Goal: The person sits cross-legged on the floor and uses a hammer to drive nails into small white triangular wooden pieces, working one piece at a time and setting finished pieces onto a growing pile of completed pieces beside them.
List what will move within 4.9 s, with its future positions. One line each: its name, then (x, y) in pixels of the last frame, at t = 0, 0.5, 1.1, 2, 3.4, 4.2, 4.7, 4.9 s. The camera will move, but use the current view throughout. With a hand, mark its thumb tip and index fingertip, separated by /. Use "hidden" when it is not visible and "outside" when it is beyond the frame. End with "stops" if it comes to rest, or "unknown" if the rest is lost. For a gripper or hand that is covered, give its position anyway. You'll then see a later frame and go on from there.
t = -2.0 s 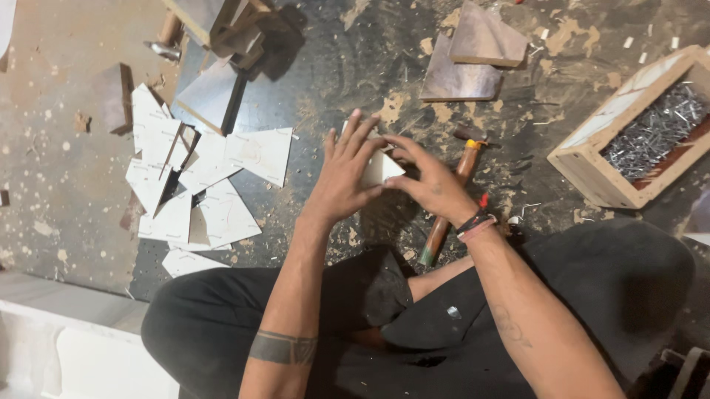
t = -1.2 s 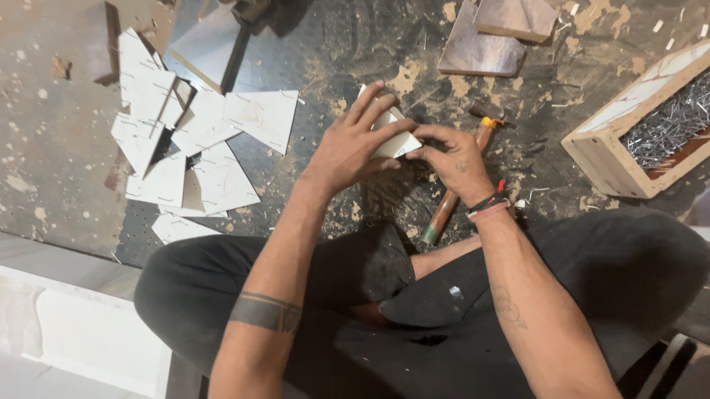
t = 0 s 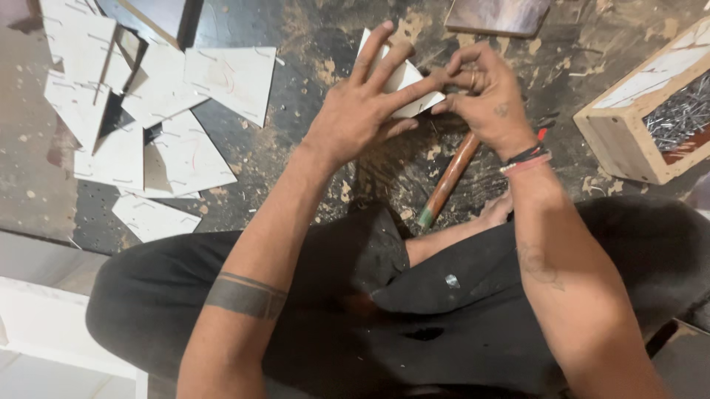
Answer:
white tapered wooden assembly: (399, 80) (402, 75) (415, 64) (433, 52) (428, 60) (423, 68) (411, 87) (412, 89)
wooden-handled hammer with yellow band: (464, 153) (464, 153) (525, 154) (583, 75) (536, 140) (524, 99) (489, 99) (489, 99)
left hand: (414, 126)/(440, 77) (415, 118)/(443, 75) (427, 110)/(453, 67) (434, 96)/(449, 23) (431, 113)/(445, 25) (421, 122)/(448, 35) (389, 135)/(393, 47) (377, 132)/(399, 43)
right hand: (446, 94)/(454, 68) (448, 103)/(462, 73) (525, 166)/(526, 133) (607, 104)/(641, 95) (558, 139)/(575, 129) (531, 115)/(550, 99) outside outside

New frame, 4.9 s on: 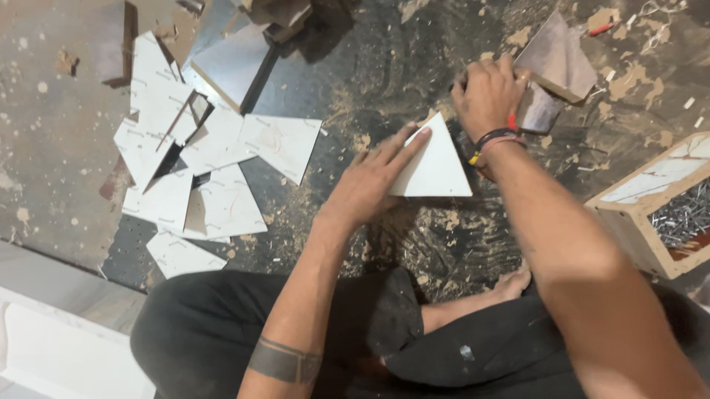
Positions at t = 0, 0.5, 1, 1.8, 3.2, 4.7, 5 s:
white tapered wooden assembly: (434, 164) (439, 143) (432, 138) (436, 135) (447, 124) (500, 116) (498, 120)
wooden-handled hammer with yellow band: (488, 173) (488, 173) (488, 173) (505, 166) (465, 210) (484, 234) (531, 235)
left hand: (399, 198)/(427, 128) (416, 180)/(428, 141) (466, 215)/(464, 210) (399, 161)/(399, 154) (396, 142)/(384, 130) (447, 157)/(434, 133) (429, 148)/(434, 113)
right hand: (455, 84)/(465, 82) (503, 181)/(506, 165) (471, 203)/(466, 184) (513, 189)/(522, 180) (493, 248)/(499, 215) (515, 255)/(520, 234) (536, 264)/(543, 247)

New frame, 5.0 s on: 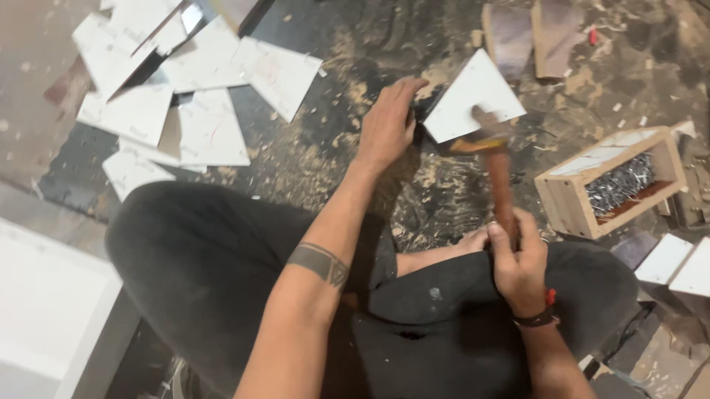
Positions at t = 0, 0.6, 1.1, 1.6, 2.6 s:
white tapered wooden assembly: (474, 100) (408, 102) (368, 102) (376, 114) (386, 121)
wooden-handled hammer with yellow band: (500, 191) (513, 171) (469, 158) (427, 154) (440, 159)
left hand: (411, 116)/(421, 83) (403, 97)/(379, 101) (367, 104)/(355, 98) (377, 112)/(365, 111) (387, 120)/(379, 111)
right hand: (495, 225)/(501, 211) (489, 205)/(480, 195) (436, 198)/(456, 174) (415, 185)/(419, 167) (432, 186)/(433, 182)

